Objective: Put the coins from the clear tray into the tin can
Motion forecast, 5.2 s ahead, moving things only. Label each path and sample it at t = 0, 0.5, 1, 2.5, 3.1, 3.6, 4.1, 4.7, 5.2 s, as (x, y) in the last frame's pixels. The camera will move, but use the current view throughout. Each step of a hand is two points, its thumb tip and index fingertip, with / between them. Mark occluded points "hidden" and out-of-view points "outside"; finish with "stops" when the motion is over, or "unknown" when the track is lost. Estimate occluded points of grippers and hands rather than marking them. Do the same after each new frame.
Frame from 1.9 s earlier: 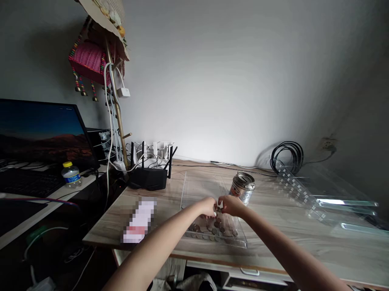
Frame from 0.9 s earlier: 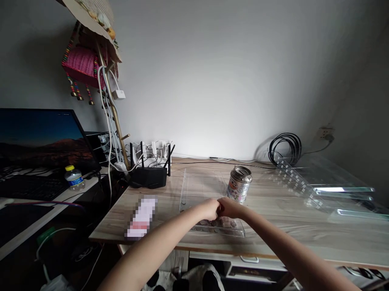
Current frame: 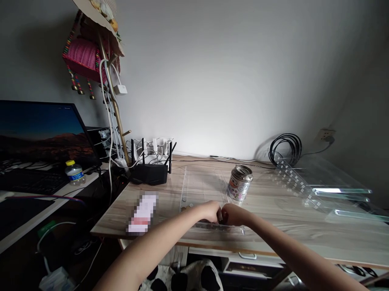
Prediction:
right hand: (225, 222)/(226, 225) (213, 189)/(214, 190) (219, 167)/(219, 170) (239, 168)/(239, 167) (209, 176)/(209, 181) (235, 165)/(236, 165) (244, 169)/(245, 170) (242, 164)/(243, 162) (219, 172)/(218, 171)

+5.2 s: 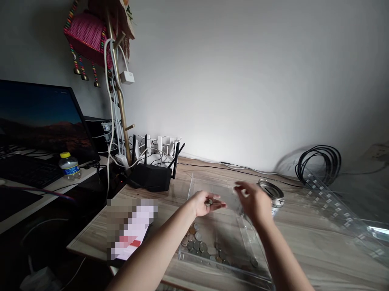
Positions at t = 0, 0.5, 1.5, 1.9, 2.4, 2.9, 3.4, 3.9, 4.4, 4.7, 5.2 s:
left hand: (215, 196)/(219, 196) (207, 183)/(218, 191) (202, 180)/(215, 188) (214, 184)/(224, 191) (216, 197)/(218, 196) (215, 206)/(217, 209) (220, 257)/(227, 257) (210, 245)/(210, 250) (190, 207)/(193, 204) stops
right hand: (238, 190)/(237, 187) (243, 188)/(240, 186) (223, 197)/(220, 196) (236, 190)/(234, 192) (271, 188)/(274, 191) (248, 225)/(241, 221) (253, 268)/(247, 258) (214, 258)/(206, 245) (200, 257)/(194, 245) (199, 257)/(189, 239) (192, 254)/(191, 251)

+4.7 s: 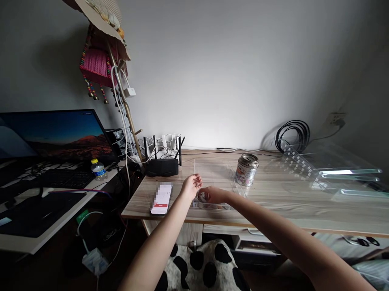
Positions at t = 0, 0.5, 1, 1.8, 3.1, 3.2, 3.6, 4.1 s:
left hand: (197, 176)/(198, 175) (197, 175)/(198, 174) (198, 178)/(199, 177) (200, 180)/(201, 177) (206, 186)/(200, 186) (208, 185)/(202, 186) (208, 183)/(202, 184) (209, 194)/(206, 192)
right hand: (207, 204)/(200, 197) (203, 204)/(202, 203) (213, 187)/(210, 184) (216, 203)/(214, 203) (207, 191)/(205, 189) (208, 192)/(207, 190) (206, 197)/(204, 195) (210, 193)/(210, 192)

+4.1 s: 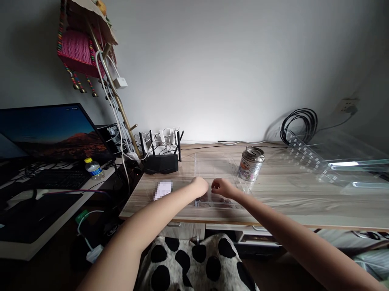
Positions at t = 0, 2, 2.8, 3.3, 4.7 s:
handful of coins: hidden (218, 177) (211, 163) (215, 165) (223, 169)
left hand: (212, 192)/(208, 190) (220, 173)/(222, 176) (215, 159)/(217, 159) (218, 158)/(219, 163) (226, 175)/(229, 164)
right hand: (213, 191)/(212, 189) (225, 175)/(227, 176) (254, 150)/(255, 151) (217, 161)/(217, 165) (224, 171)/(224, 174)

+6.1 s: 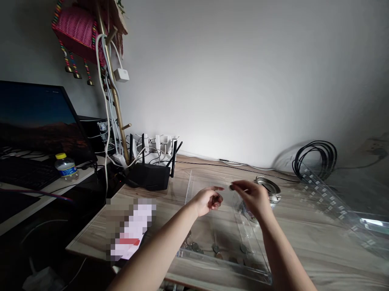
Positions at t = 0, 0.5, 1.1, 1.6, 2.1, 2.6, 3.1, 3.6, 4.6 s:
left hand: (218, 196)/(224, 189) (219, 195)/(220, 191) (215, 194)/(218, 186) (219, 192)/(217, 184) (216, 201)/(216, 189) (208, 179)/(219, 187) (210, 185)/(214, 185) (204, 194)/(205, 196) (193, 220)/(198, 225)
right hand: (236, 186)/(233, 185) (273, 182)/(272, 180) (269, 183)/(271, 184) (232, 187)/(230, 189) (270, 186)/(272, 188) (216, 203)/(214, 204) (266, 185)/(265, 183) (201, 227)/(197, 213) (196, 254)/(193, 253)

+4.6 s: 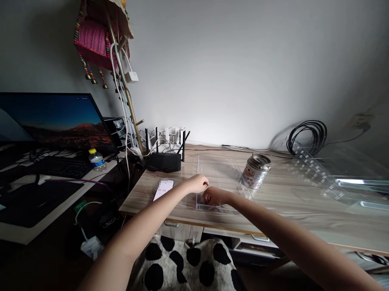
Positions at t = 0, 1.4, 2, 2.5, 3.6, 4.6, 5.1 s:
handful of coins: hidden (230, 188) (218, 180) (222, 183) hidden hidden hidden
left hand: (206, 186)/(210, 189) (230, 183)/(234, 181) (218, 173)/(220, 169) (222, 180)/(223, 175) (224, 171)/(232, 174) (216, 206)/(222, 201) (215, 205)/(222, 203)
right hand: (210, 207)/(208, 207) (250, 169)/(247, 168) (240, 170)/(237, 172) (228, 185)/(224, 185) (248, 162)/(245, 160) unknown

